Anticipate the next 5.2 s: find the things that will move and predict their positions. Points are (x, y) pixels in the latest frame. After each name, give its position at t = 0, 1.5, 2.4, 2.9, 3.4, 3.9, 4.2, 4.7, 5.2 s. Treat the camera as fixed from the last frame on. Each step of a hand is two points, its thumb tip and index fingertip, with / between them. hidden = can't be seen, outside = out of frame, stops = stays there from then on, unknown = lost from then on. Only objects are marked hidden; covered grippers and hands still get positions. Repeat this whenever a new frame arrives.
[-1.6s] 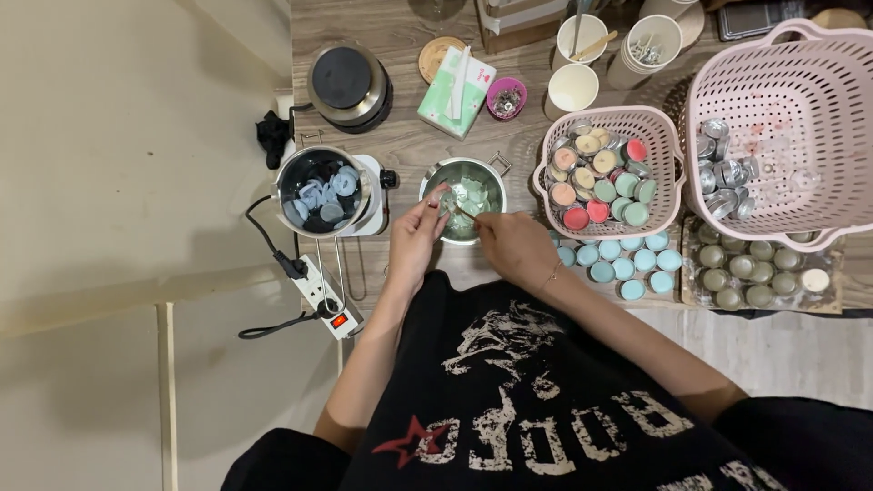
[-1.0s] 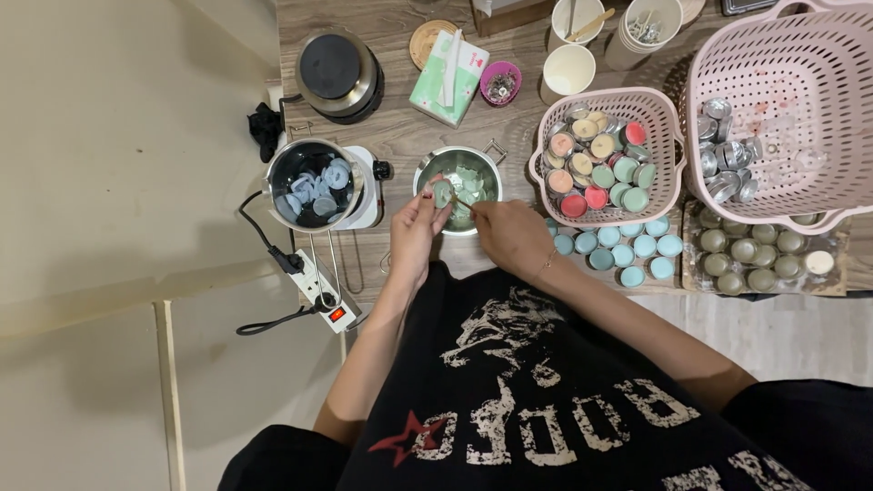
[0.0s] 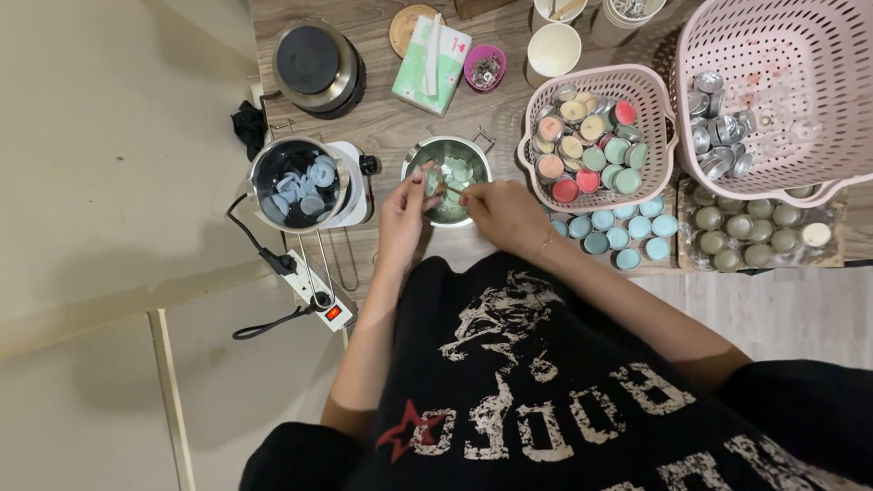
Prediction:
green tealight in metal cup: (432, 181) (437, 197) (438, 202) (428, 188) (434, 192) (433, 190) (426, 194) (423, 191) (422, 180)
left hand: (420, 180)/(432, 167) (423, 172)/(460, 198) (427, 179)/(470, 200) (416, 165)/(458, 183) (422, 168)/(461, 187) (418, 168)/(457, 174) (414, 170)/(436, 196) (406, 171)/(433, 188) (430, 193)/(417, 172)
right hand: (468, 200)/(464, 205) (479, 213)/(470, 206) (477, 216)/(473, 211) (475, 199)/(463, 192) (478, 203)/(466, 201) (479, 207)/(468, 211) (487, 204)/(477, 199) (488, 219)/(489, 211) (496, 221)/(479, 197)

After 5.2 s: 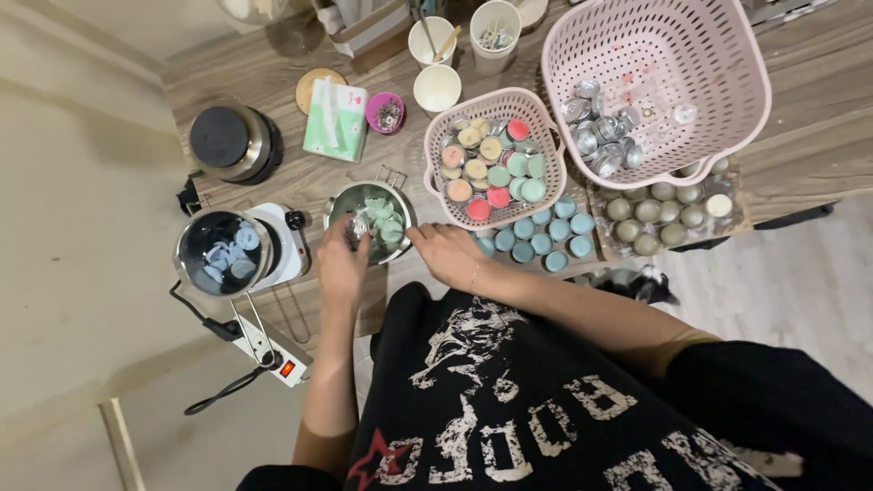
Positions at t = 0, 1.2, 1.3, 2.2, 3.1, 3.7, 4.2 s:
green tealight in metal cup: (498, 175) (498, 175) (498, 175) (498, 175) (448, 188) (420, 196) (268, 301)
left hand: (368, 236)/(352, 219) (327, 202)/(320, 191) (326, 218)/(319, 205) (342, 247)/(332, 233) (475, 179)/(470, 154) (450, 190)/(439, 162) (315, 250)/(332, 237)
right hand: (435, 252)/(415, 232) (396, 230)/(390, 219) (395, 228)/(387, 221) (420, 241)/(404, 229) (417, 259)/(419, 255) (421, 258)/(413, 250) (394, 242)/(386, 233)

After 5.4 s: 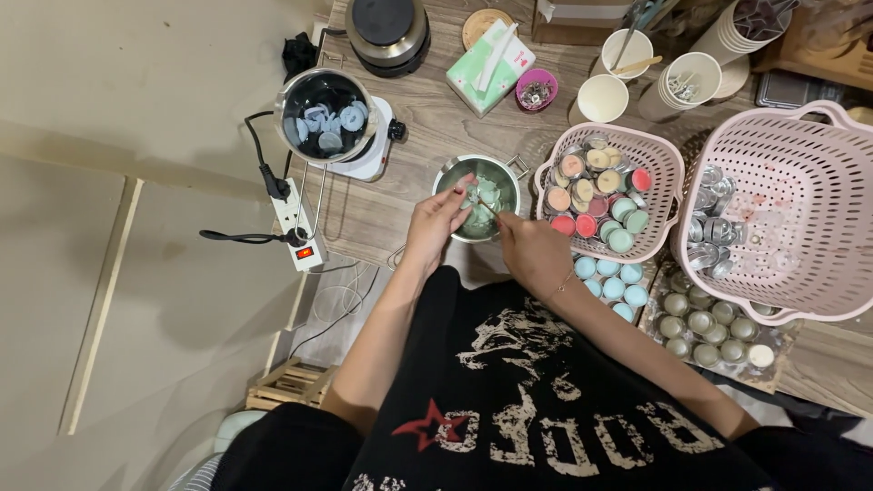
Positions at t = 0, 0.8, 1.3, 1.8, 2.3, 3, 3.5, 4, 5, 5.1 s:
thin yellow stick tool: (487, 206) (485, 211) (491, 215) (496, 218) (500, 214) hidden hidden hidden (507, 222) (515, 229)
green tealight in metal cup: (468, 198) (469, 202) (471, 205) (478, 209) (472, 205) (471, 201) (480, 197) (715, 227) hidden hidden
left hand: (460, 189)/(472, 178) (464, 192)/(477, 186) (466, 193)/(483, 197) (475, 190)/(477, 197) (464, 181)/(475, 213) (454, 195)/(477, 186) (462, 194)/(482, 189) (716, 249)/(723, 204) (479, 197)/(486, 187) (479, 201)/(483, 188)
right hand: (502, 225)/(498, 222) (496, 222)/(494, 228) (509, 222)/(498, 220) (511, 230)/(502, 235) (518, 231)/(506, 232) (515, 237)/(516, 233) (526, 240)/(527, 231) (513, 251)/(517, 231) (519, 232)/(513, 232) (521, 231)/(518, 229)

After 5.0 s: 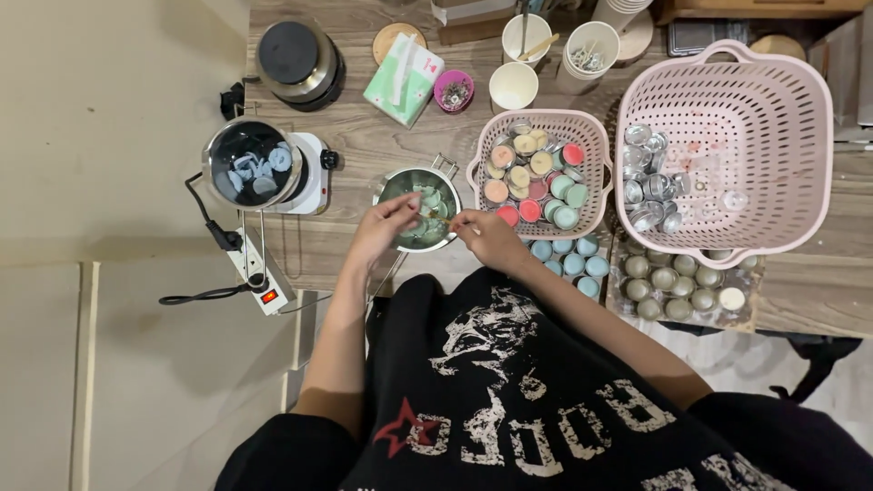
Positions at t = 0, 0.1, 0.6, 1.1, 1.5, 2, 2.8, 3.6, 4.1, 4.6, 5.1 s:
thin yellow stick tool: (445, 222) (452, 227) hidden hidden hidden (424, 212) (415, 220) (416, 222) (419, 226) (428, 223) (430, 225)
green tealight in metal cup: (561, 187) (561, 187) (561, 187) (497, 185) (443, 183) (387, 209) (396, 212) (399, 215) (400, 218) (410, 217) (407, 221)
left hand: (412, 205)/(419, 193) (413, 209)/(416, 195) (520, 201)/(524, 168) (555, 194)/(558, 170) (424, 188)/(432, 174) (368, 210)/(384, 199) (387, 209)/(398, 194) (383, 213)/(399, 201) (386, 214)/(404, 212) (395, 201)/(421, 212) (397, 203)/(424, 215)
right hand: (457, 229)/(454, 230) (457, 228)/(455, 226) (468, 246)/(468, 243) (458, 246)/(456, 233) (459, 240)/(457, 236) (439, 224)/(439, 220) (428, 228)/(428, 232) (428, 229)/(427, 231) (432, 232)/(428, 232) (444, 231)/(438, 234) (446, 234)/(439, 242)

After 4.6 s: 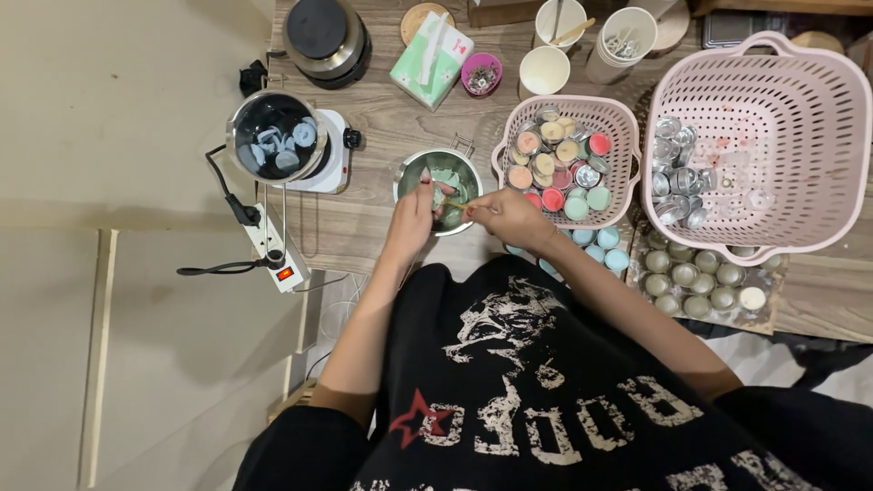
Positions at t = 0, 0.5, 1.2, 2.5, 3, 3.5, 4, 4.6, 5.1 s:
green tealight in metal cup: (438, 198) (435, 201) (440, 201) (441, 217) (435, 200) (433, 192) (426, 194) (433, 207) (435, 206)
left hand: (424, 179)/(448, 193) (426, 182)/(451, 197) (432, 176)/(454, 209) (433, 199)/(453, 218) (425, 177)/(455, 200) (416, 168)/(461, 190) (409, 169)/(449, 190) (423, 183)/(447, 203) (421, 188)/(438, 199)

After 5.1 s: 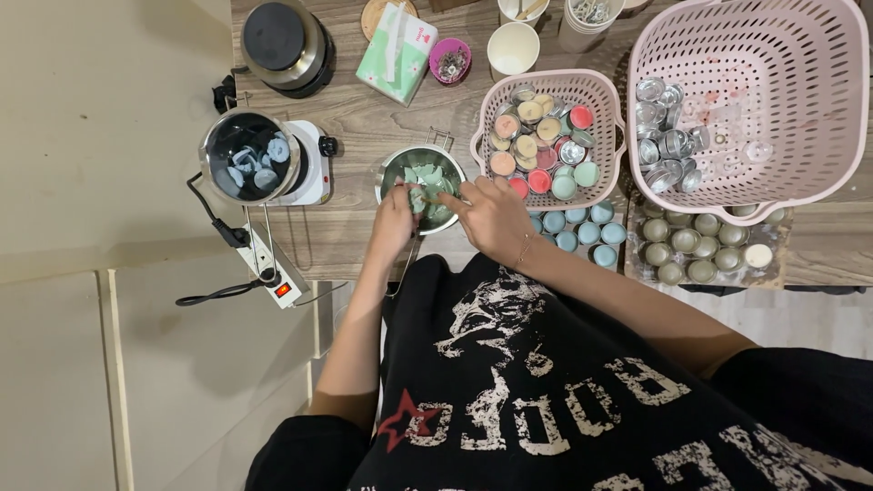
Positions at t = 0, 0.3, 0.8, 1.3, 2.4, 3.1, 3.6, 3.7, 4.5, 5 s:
thin yellow stick tool: (436, 199) (436, 196) (455, 189) hidden (445, 197) (433, 197) (422, 197) (423, 198) (426, 202) (430, 201)
green tealight in metal cup: (415, 199) (398, 197) (409, 191) (433, 169) hidden hidden hidden hidden hidden hidden
green tealight in metal cup: (582, 138) (582, 138) (582, 138) (582, 138) hidden (386, 177) (399, 189) (401, 191) (407, 195) (410, 196)
left hand: (399, 183)/(418, 192) (383, 180)/(408, 196) (396, 191)/(404, 185) (429, 163)/(431, 164) (586, 146)/(568, 139) (369, 172)/(393, 165) (384, 191)/(399, 175) (383, 190)/(399, 174) (396, 193)/(413, 184) (397, 190)/(414, 181)
right hand: (457, 213)/(439, 195) (458, 209)/(442, 190) (478, 203)/(468, 188) (480, 204)/(472, 194) (460, 230)/(452, 198) (468, 203)/(462, 201) (436, 203)/(434, 204) (436, 204)/(435, 205) stops

